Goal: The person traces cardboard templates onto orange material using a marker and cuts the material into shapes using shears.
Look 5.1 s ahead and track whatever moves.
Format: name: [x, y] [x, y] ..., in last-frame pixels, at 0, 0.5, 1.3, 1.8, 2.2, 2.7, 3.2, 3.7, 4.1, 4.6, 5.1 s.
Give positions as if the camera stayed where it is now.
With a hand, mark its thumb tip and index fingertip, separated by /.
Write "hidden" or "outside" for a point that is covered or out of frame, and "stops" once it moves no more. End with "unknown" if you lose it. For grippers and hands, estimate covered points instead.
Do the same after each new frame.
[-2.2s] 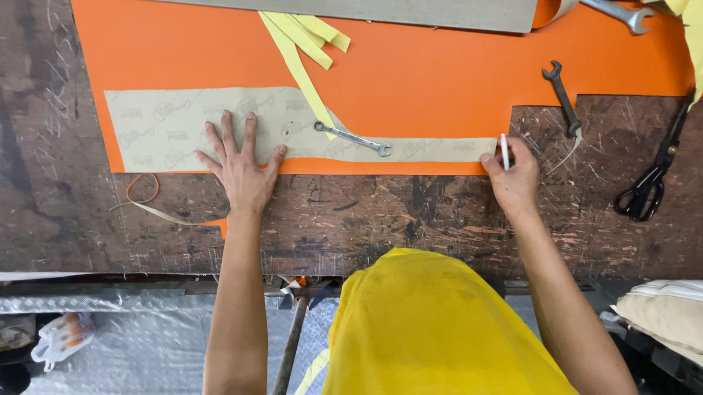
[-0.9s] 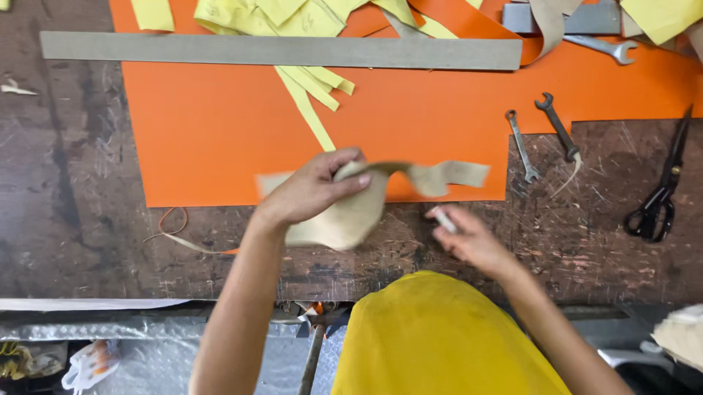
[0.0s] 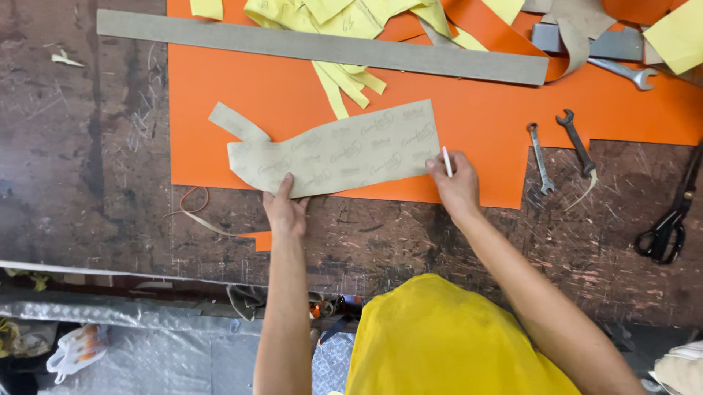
wide curved beige template: [308, 162] [357, 154] [387, 163] [376, 160] [372, 150] [376, 157] [368, 161] [370, 153] [362, 153] [373, 154] [382, 157]
white marker: [447, 161] [505, 170] [529, 175] [532, 171] [515, 173] [550, 174] [536, 177] [520, 174] [533, 151] [535, 153] [545, 156]
small silver wrench: [540, 159] [540, 159] [540, 159] [540, 159] [540, 159] [540, 159] [561, 145] [561, 117] stops
left hand: [290, 179]/[276, 169] [254, 150]/[223, 147] [247, 151]/[227, 144] [313, 162]/[283, 135] [341, 165]/[309, 131] [367, 187]/[355, 153] [350, 181]/[329, 151] [265, 134]/[233, 114] [274, 113]/[250, 89] [334, 164]/[305, 128] [335, 167]/[306, 132]
right hand: [429, 163]/[442, 158] [486, 176]/[499, 178] [509, 179]/[525, 169] [510, 177]/[526, 160] [499, 177]/[512, 156] [534, 177]/[550, 162] [524, 181]/[533, 164] [506, 184]/[516, 159] [527, 151]/[532, 140] [515, 162]/[519, 140] [521, 162]/[530, 133]

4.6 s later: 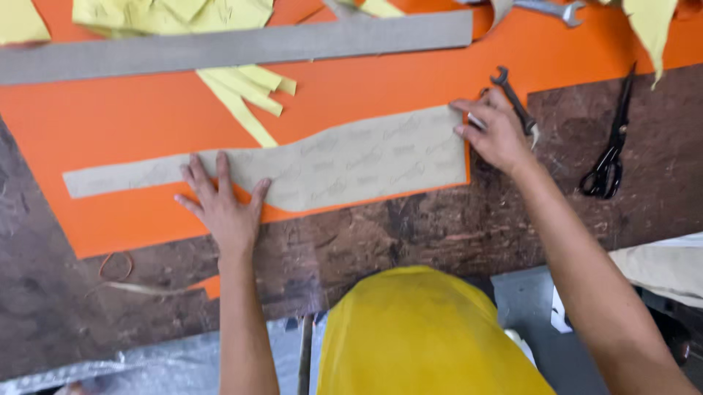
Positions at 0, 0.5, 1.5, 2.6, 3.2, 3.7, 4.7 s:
wide curved beige template: [302, 173] [312, 177] [262, 183] [221, 171] stops
narrow beige and orange strip template: outside outside outside outside outside outside [213, 129]
white marker: [476, 121] [486, 124] [402, 106] [297, 26] [268, 90] [292, 64] [344, 76]
long gray ruler: [225, 49] [225, 49] [225, 49] outside outside stops
bunch of labeled yellow patterns and strips: [209, 20] [209, 20] [209, 20] outside outside outside outside
left hand: [268, 185]/[221, 156] [270, 188]/[224, 160] [243, 211]/[225, 194] [103, 64]/[74, 39] [64, 29]/[56, 21] [157, 31]/outside [119, 150]/[125, 135]
right hand: [458, 135]/[457, 109] [463, 135]/[466, 102] [388, 109]/[387, 93] [283, 28]/[290, 2] [258, 81]/[260, 58] [282, 54]/[286, 28] [323, 112]/[338, 102]

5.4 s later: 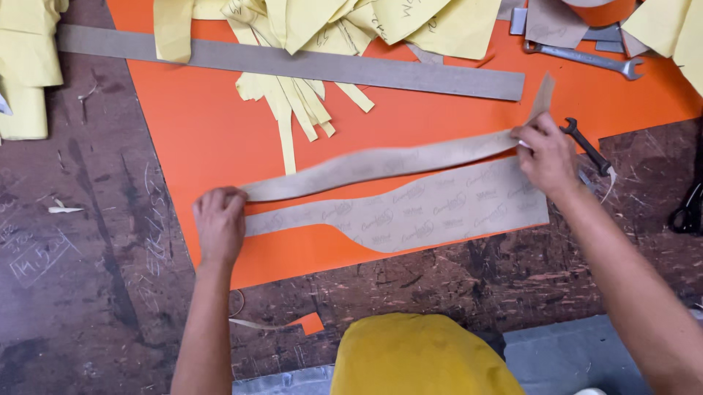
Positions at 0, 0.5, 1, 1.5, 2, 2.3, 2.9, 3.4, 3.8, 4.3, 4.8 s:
narrow beige and orange strip template: [373, 165] [442, 134] [356, 64] [349, 175] [379, 162] [378, 166] [393, 170] [361, 177] [366, 181] stops
white marker: [524, 145] [508, 129] [458, 152] [495, 121] [542, 108] [549, 106] [582, 112] [545, 137] [569, 140] [554, 156] [554, 158]
left hand: [237, 207]/[242, 197] [428, 175]/[430, 121] unknown
right hand: [525, 145]/[515, 136] [498, 130]/[487, 117] [425, 160]/[427, 156] [483, 143]/[485, 130] [524, 125]/[531, 115] [526, 123]/[538, 115] [560, 123]/[567, 116] [524, 143]/[530, 132] [549, 143]/[550, 130] [532, 157]/[537, 139] [535, 161]/[541, 142]

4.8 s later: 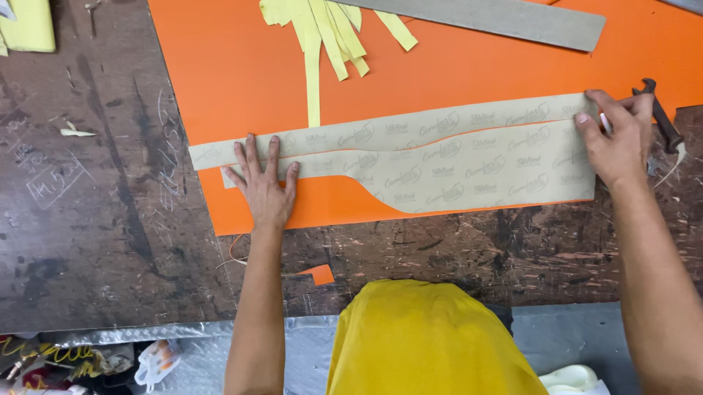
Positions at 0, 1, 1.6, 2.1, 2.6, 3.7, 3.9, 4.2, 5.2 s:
wide curved beige template: [406, 180] [411, 170] [418, 173] [424, 178] [422, 176] [414, 174] [419, 178] [421, 176] [428, 177]
narrow beige and orange strip template: [390, 132] [405, 127] [405, 127] [405, 127] [405, 127] [400, 126] [404, 129] [406, 125] [420, 127]
white marker: [605, 123] [627, 171] [604, 190] [608, 198] [601, 199] [584, 143] [597, 126] [605, 126] [637, 131]
left hand: [294, 164]/[274, 139] [305, 187]/[291, 165] [306, 183]/[297, 163] [290, 184]/[276, 164] [327, 188]/[314, 163] [364, 168]/[345, 132] [326, 168]/[300, 138] [314, 167]/[290, 141] [238, 170]/[216, 151]
right hand: [581, 125]/[594, 102] [604, 158]/[623, 144] [580, 179]/[601, 167] [585, 191]/[605, 178] [575, 191]/[597, 172] [560, 141]/[578, 115] [573, 127]/[592, 98] [581, 124]/[599, 98] [612, 127]/[630, 101]

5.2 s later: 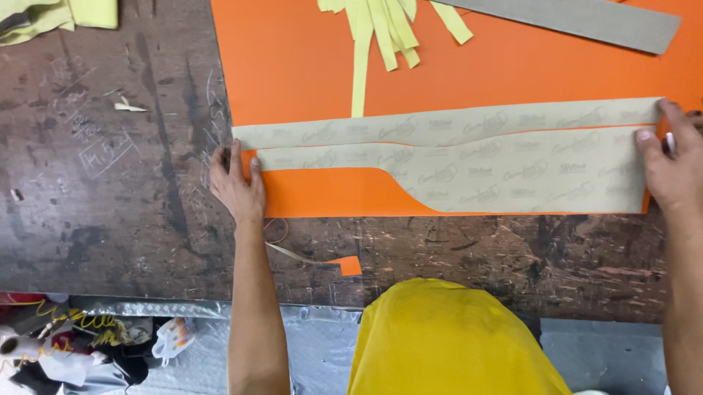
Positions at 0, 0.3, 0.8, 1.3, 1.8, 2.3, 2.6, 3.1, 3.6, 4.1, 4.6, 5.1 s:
wide curved beige template: [445, 179] [443, 184] [438, 187] [412, 184] [427, 181] [441, 181] [447, 178] [433, 173] [428, 177] [428, 177] [447, 171] [436, 147]
narrow beige and orange strip template: [439, 127] [438, 133] [420, 134] [420, 134] [420, 134] [435, 131] [439, 126] [422, 120] [428, 126] stops
white marker: [670, 143] [672, 147] [615, 180] [625, 172] [642, 167] [646, 139] [645, 131] [641, 120] [637, 190] [508, 236] [610, 208] [608, 228]
left hand: [258, 161]/[238, 141] [268, 169]/[232, 144] [263, 167]/[230, 146] [330, 185]/[311, 159] [378, 191]/[359, 161] [398, 176]/[385, 142] [408, 171]/[397, 132] [294, 159]/[270, 138] [255, 192]/[239, 180] [406, 257]/[412, 240] [417, 200]/[409, 180] [343, 186]/[331, 167]
right hand: [643, 137]/[665, 111] [638, 141]/[663, 112] [581, 182]/[608, 154] [595, 167]/[624, 148] [614, 160]/[632, 149] [618, 138]/[639, 113] [618, 129]/[634, 100] [619, 127]/[639, 101] [626, 174]/[644, 178] [505, 231]/[514, 214] [594, 201]/[625, 181] [598, 217]/[621, 204]

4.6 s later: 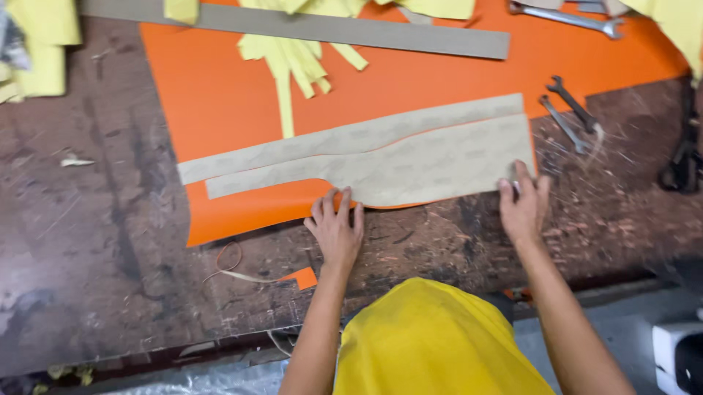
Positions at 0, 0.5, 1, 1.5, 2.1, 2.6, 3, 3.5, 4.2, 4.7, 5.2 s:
wide curved beige template: [373, 178] [365, 166] [365, 166] [365, 166] [365, 166] [365, 166] [365, 166] [365, 166] [365, 166] [365, 166] hidden
narrow beige and orange strip template: [354, 138] [354, 138] [314, 144] [431, 190] [562, 230] outside outside outside outside stops
white marker: [514, 189] [518, 206] [480, 224] [451, 255] [588, 274] outside outside outside outside outside outside
left hand: [356, 209]/[345, 193] [290, 207]/[275, 191] [276, 166]/[262, 143] [405, 227]/[405, 215] [588, 205]/[575, 176] [679, 125]/[619, 81] [685, 141]/[634, 92] outside outside outside outside
right hand: [501, 186]/[516, 166] [508, 198]/[521, 184] [473, 222]/[477, 205] [453, 225]/[436, 234] [592, 306]/[575, 274] outside outside outside outside outside outside

